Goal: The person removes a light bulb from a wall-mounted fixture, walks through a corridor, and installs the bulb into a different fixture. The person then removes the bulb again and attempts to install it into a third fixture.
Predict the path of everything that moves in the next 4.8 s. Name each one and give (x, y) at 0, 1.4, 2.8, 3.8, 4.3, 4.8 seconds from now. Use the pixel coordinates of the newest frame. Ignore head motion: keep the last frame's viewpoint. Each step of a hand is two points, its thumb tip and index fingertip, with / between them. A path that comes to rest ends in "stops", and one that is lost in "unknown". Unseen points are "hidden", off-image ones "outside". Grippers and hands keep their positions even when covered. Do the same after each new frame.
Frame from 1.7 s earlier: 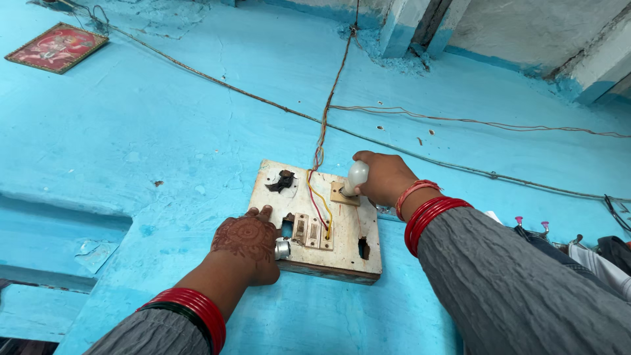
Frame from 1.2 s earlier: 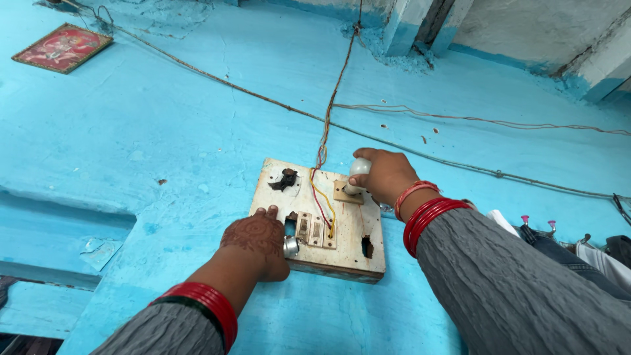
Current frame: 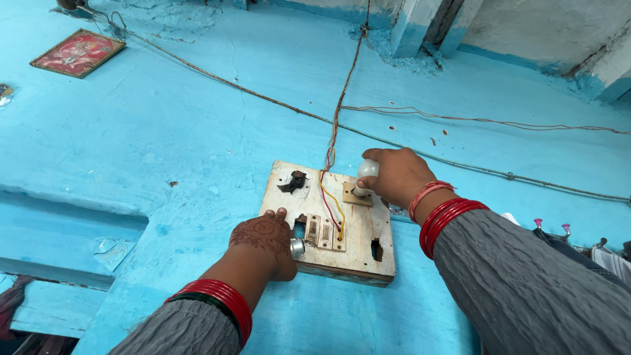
white LED bulb with black handwriting: (294, 248) (294, 247) (296, 255) (296, 254) (295, 256) (303, 232)
left hand: (282, 264)/(291, 230) (281, 264)/(291, 230) (280, 268)/(291, 231) (281, 267)/(291, 226) (281, 268)/(292, 228) (314, 248)/(306, 228)
right hand: (359, 185)/(367, 160) (357, 188)/(363, 160) (357, 180)/(372, 162) (362, 174)/(379, 156) (368, 194)/(380, 165) (393, 200)/(394, 173)

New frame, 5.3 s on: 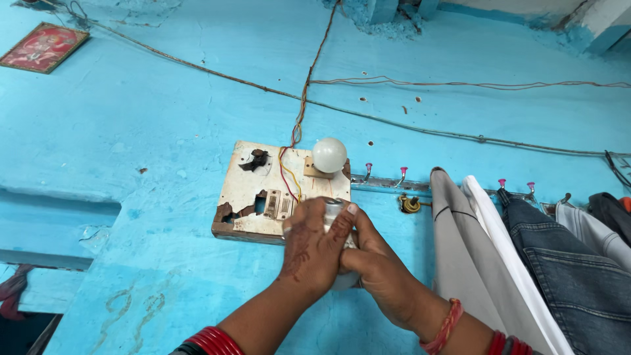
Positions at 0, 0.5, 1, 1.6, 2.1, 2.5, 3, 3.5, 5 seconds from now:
LED bulb with yellowed neck: (328, 156) (328, 156) (328, 156) (326, 154) (322, 154) (324, 154) (320, 153) (325, 151) (333, 185)
white LED bulb with black handwriting: (337, 242) (366, 241) (372, 242) (356, 240) (354, 241) (356, 240) (357, 238) (356, 239) (364, 226)
left hand: (351, 211)/(328, 211) (336, 208)/(320, 179) (325, 187)/(324, 139) (328, 170)/(330, 141) (324, 167)/(332, 140) (317, 163)/(332, 145) (316, 164)/(330, 142) (325, 165)/(333, 136) (337, 213)/(337, 171)
right hand: (338, 251)/(335, 202) (352, 238)/(369, 219) (389, 250)/(375, 235) (376, 241)/(351, 233) (380, 242)/(353, 231) (379, 244)/(353, 231) (379, 244)/(353, 229) (383, 242)/(350, 216) (384, 237)/(359, 218)

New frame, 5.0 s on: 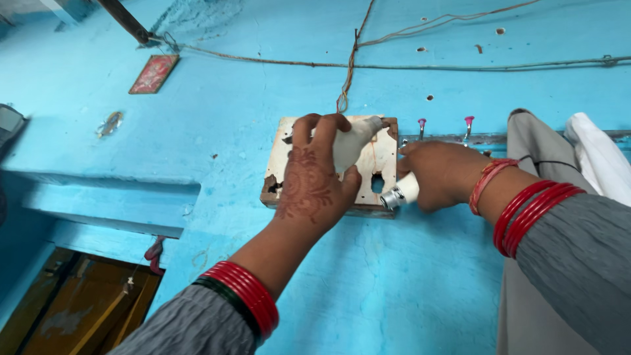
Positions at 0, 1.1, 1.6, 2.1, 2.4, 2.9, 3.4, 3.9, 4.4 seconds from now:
LED bulb with yellowed neck: (350, 143) (228, 229) (239, 220) (253, 199) (243, 201) (251, 206) (270, 208) (279, 214) (315, 228)
white LED bulb with black handwriting: (406, 189) (404, 178) (390, 181) (388, 178) (394, 165) (406, 156) (391, 128) (384, 119) (384, 124)
left hand: (354, 172)/(347, 126) (245, 237)/(208, 223) (261, 232)/(219, 209) (276, 205)/(236, 189) (269, 206)/(231, 197) (274, 210)/(246, 201) (293, 230)/(262, 202) (301, 230)/(268, 199) (321, 249)/(306, 210)
right hand: (430, 200)/(402, 181) (389, 203)/(408, 162) (386, 199)/(406, 168) (371, 186)/(402, 161) (378, 166)/(396, 140) (404, 168)/(405, 135) (382, 141)/(405, 100) (372, 132)/(395, 87) (374, 138)/(395, 95)

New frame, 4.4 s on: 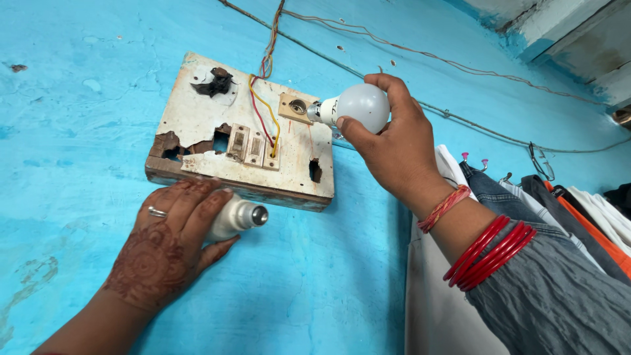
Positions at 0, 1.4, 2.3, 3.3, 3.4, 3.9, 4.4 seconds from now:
white LED bulb with black handwriting: (354, 108) (331, 86) (314, 83) (309, 79) (310, 79) (304, 79) (305, 78)
left hand: (233, 245)/(224, 191) (232, 244)/(224, 189) (232, 239)/(221, 185) (229, 239)/(216, 182) (227, 239)/(215, 182) (230, 238)/(217, 179) (231, 236)/(220, 179)
right hand: (343, 120)/(370, 81) (328, 112)/(338, 58) (325, 106)/(302, 64) (309, 98)/(301, 47) (311, 97)/(304, 47) (300, 92)/(286, 34) (304, 93)/(293, 43)

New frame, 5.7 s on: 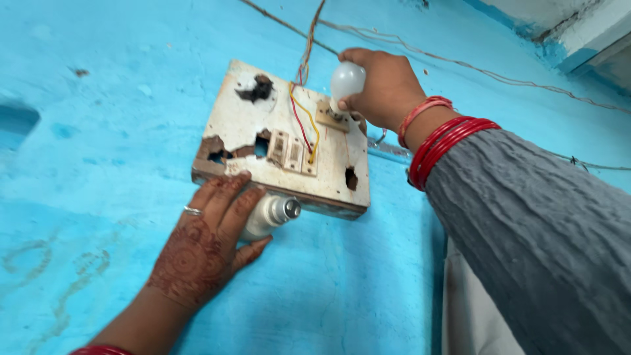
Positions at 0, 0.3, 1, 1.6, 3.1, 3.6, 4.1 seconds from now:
right hand: (339, 107)/(342, 55) (351, 112)/(353, 63) (363, 109)/(355, 63) (351, 108)/(361, 62) (340, 102)/(356, 56) (345, 102)/(361, 59) (338, 97)/(360, 68)

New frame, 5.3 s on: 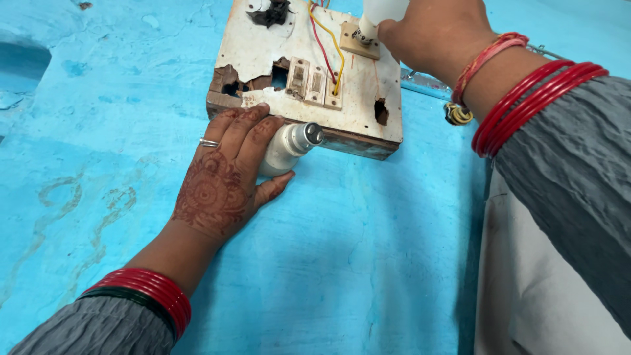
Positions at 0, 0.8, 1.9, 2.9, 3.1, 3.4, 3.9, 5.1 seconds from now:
LED bulb with yellowed neck: (286, 147) (281, 147) (222, 222) outside outside outside outside outside
left hand: (290, 180)/(275, 119) (288, 182)/(273, 116) (251, 250)/(213, 191) outside outside outside outside outside
right hand: (387, 32)/(417, 26) (387, 59)/(416, 14) (346, 210)/(358, 140) outside outside outside outside outside

